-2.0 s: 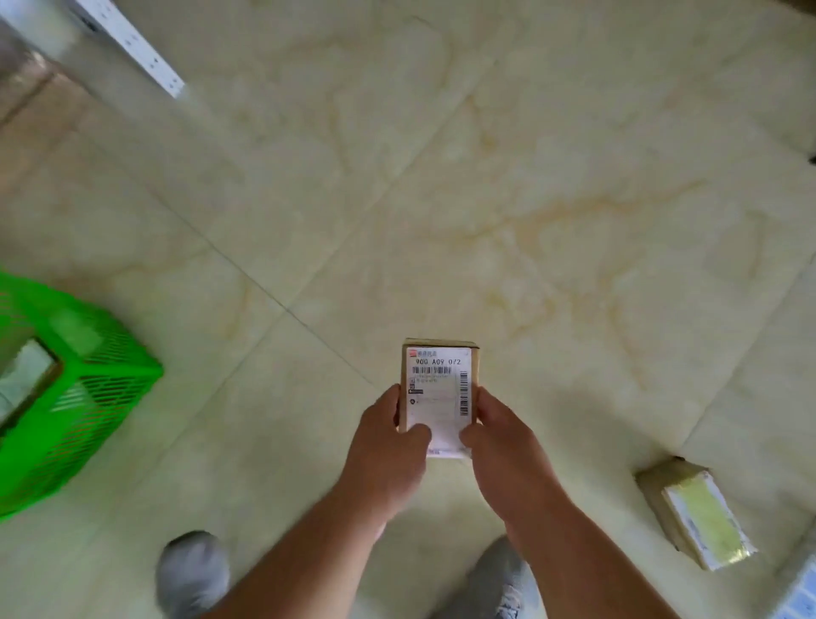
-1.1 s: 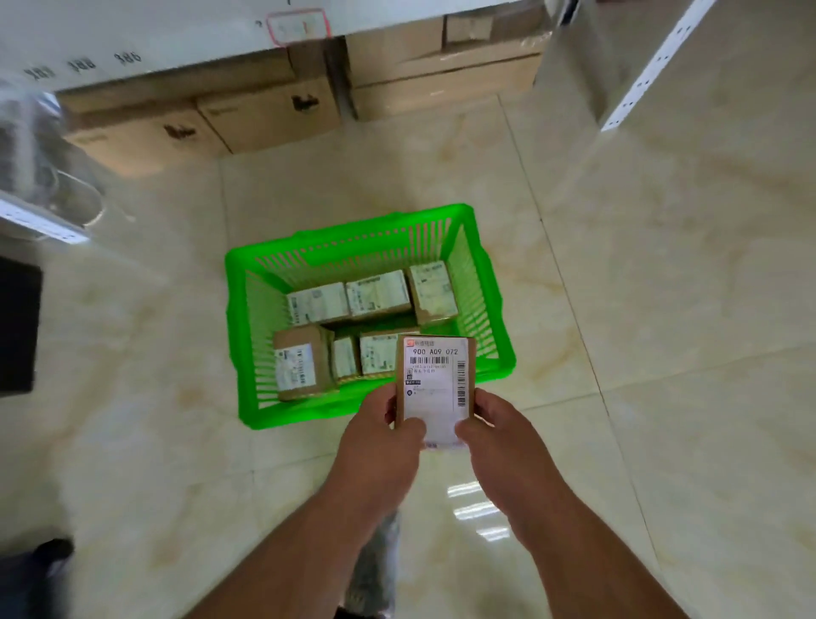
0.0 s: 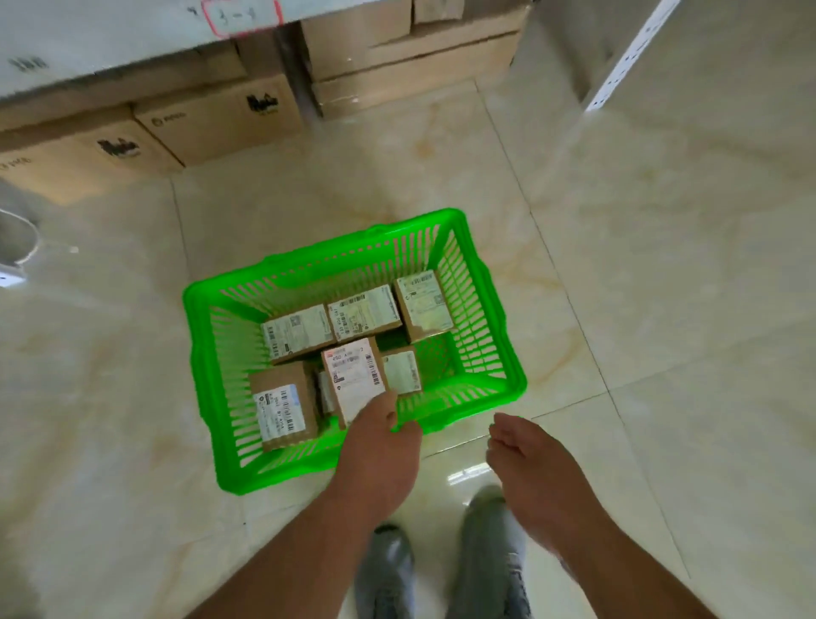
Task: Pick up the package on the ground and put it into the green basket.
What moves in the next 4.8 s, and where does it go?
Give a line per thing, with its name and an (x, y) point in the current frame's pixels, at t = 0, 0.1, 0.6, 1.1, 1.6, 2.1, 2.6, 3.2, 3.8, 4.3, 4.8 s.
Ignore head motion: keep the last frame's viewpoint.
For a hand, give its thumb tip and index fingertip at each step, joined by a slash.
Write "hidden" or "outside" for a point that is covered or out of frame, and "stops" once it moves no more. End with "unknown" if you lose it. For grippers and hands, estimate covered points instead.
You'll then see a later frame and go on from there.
small cardboard box with yellow-taped label: outside outside outside outside outside outside outside outside outside (542, 507) (439, 330)
left hand: (411, 425)/(406, 412) (474, 440)/(458, 410) outside/(740, 601) outside outside outside outside outside outside (559, 614)/(580, 540) (440, 350)/(440, 326)
right hand: (492, 456)/(477, 432) (557, 498)/(557, 461) outside outside outside outside outside outside outside (615, 556)/(571, 520) (460, 340)/(449, 331)

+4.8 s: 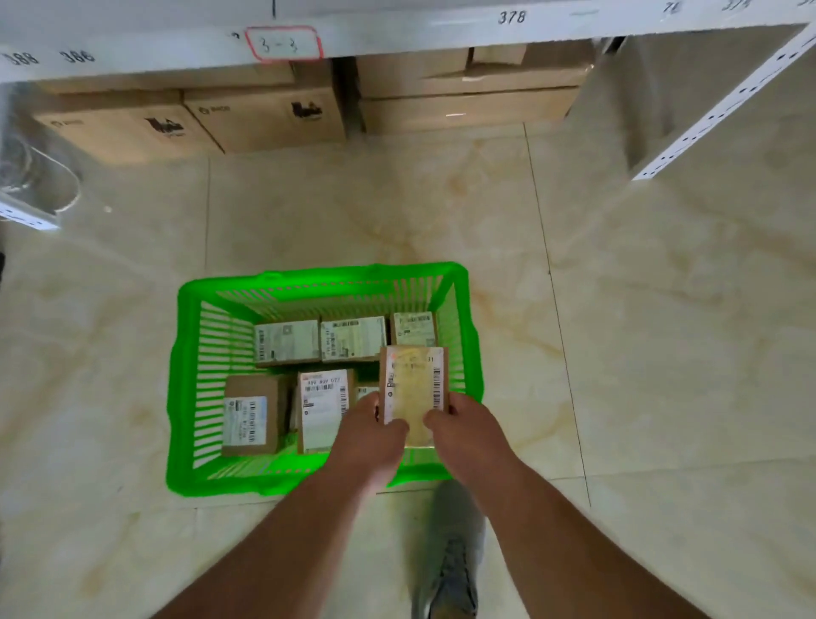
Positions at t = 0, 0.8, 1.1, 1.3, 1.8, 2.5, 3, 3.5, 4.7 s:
small cardboard box with white shipping label and red logo: (325, 408) (325, 408) (325, 408) (325, 408) (325, 408) (325, 408) (325, 408) (325, 405) (332, 336)
small cardboard box with yellow-taped label: (413, 393) (404, 358) stops
brown cardboard box with white and blue label: (252, 413) (252, 413) (252, 413) (252, 404) (236, 372) (253, 331) (260, 332) stops
left hand: (405, 419)/(413, 392) (278, 440)/(269, 416) (246, 432)/(249, 422) (247, 428)/(250, 422) (219, 402)/(230, 386) (259, 378)/(267, 364) (293, 402)/(293, 385) (305, 420)/(321, 396) (344, 379)/(343, 357)
right hand: (429, 413)/(424, 395) (322, 429)/(347, 399) (254, 432)/(249, 434) (251, 425)/(250, 427) (231, 363)/(245, 343) (245, 325)/(244, 305) (334, 396)/(352, 388) (332, 409)/(333, 394) (356, 333)/(359, 324)

